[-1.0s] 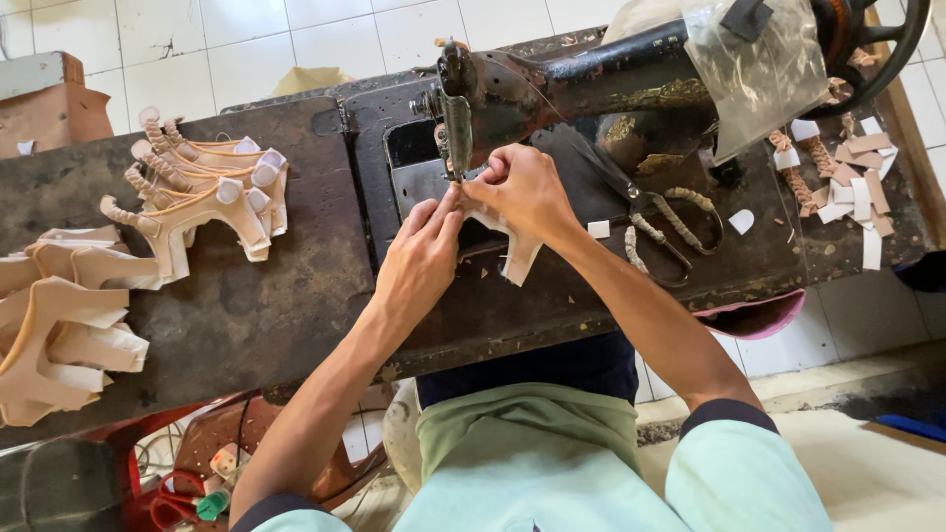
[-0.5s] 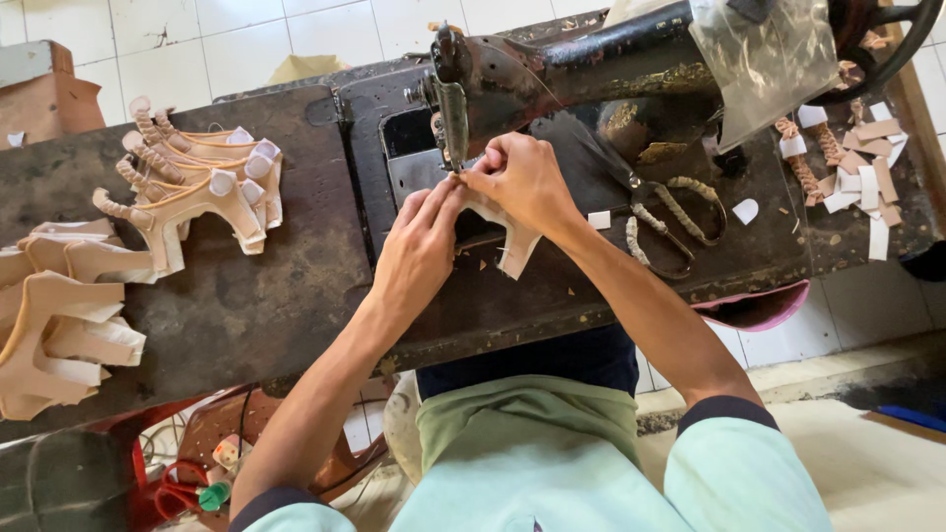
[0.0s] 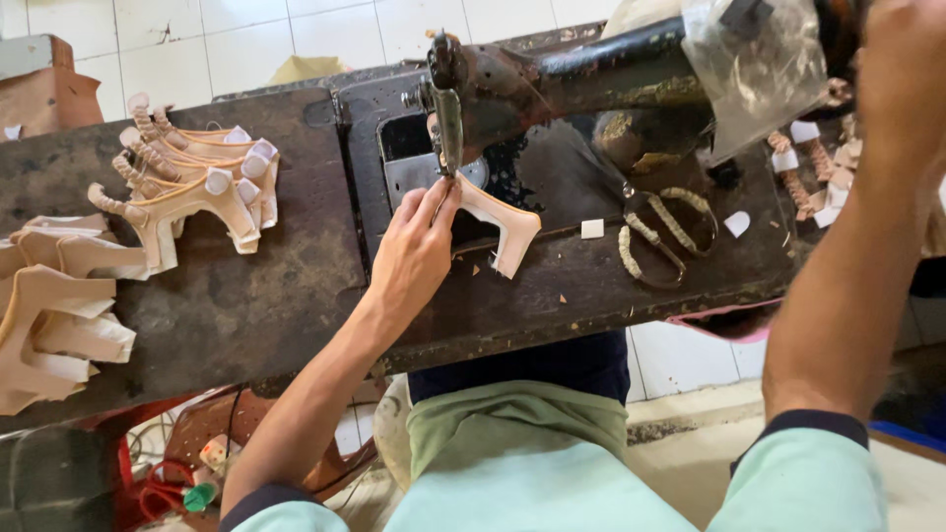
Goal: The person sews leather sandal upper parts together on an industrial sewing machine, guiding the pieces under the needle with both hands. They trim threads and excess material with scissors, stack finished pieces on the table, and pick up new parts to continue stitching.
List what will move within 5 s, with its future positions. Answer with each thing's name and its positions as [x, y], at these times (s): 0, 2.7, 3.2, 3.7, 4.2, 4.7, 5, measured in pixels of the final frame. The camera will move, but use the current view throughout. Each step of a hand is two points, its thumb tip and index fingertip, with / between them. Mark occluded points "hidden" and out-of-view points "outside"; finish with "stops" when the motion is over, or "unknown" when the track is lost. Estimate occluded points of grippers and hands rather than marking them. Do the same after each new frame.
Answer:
beige leather sandal upper with braided strap: [476, 202] [473, 188] [466, 184] [458, 187] stops
black sewing machine handwheel: [854, 37] hidden [902, 65] stops
left hand: [442, 228]/[451, 184] [429, 218]/[450, 186] [446, 205]/[436, 193] [439, 185]/[429, 168] stops
right hand: [889, 4]/[878, 12] [849, 39]/[864, 24] [489, 148]/[496, 153] [476, 113]/[482, 55] [484, 154]/[505, 151] [485, 148]/[510, 151] [486, 149]/[513, 158]

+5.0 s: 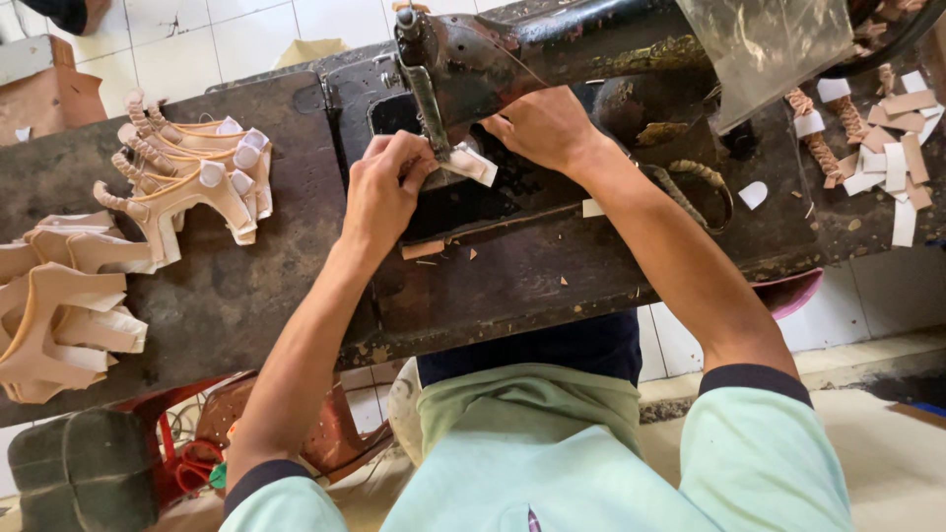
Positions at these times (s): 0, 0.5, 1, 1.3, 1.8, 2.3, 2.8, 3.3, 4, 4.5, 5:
beige leather sandal upper with braided strap: [455, 160] [455, 159] [425, 147] [425, 148] [416, 145] [410, 145] [409, 141] [424, 155] [423, 157] [425, 163] [426, 165]
left hand: [430, 160]/[425, 151] [431, 159]/[426, 150] [451, 184]/[423, 147] [449, 184]/[424, 137] [447, 179]/[423, 135] [446, 177]/[423, 139] [450, 176]/[425, 135] [435, 188]/[440, 163] [429, 195]/[444, 161] [426, 169]/[419, 156] [425, 171]/[417, 158]
right hand: [484, 125]/[514, 134] [489, 131]/[527, 148] [464, 90]/[460, 28] [482, 127]/[493, 99] [477, 111]/[464, 78] [484, 111]/[481, 93] [475, 108]/[481, 95] [468, 99]/[468, 27] [481, 157]/[479, 141] [479, 148]/[472, 133] [480, 149]/[471, 135]

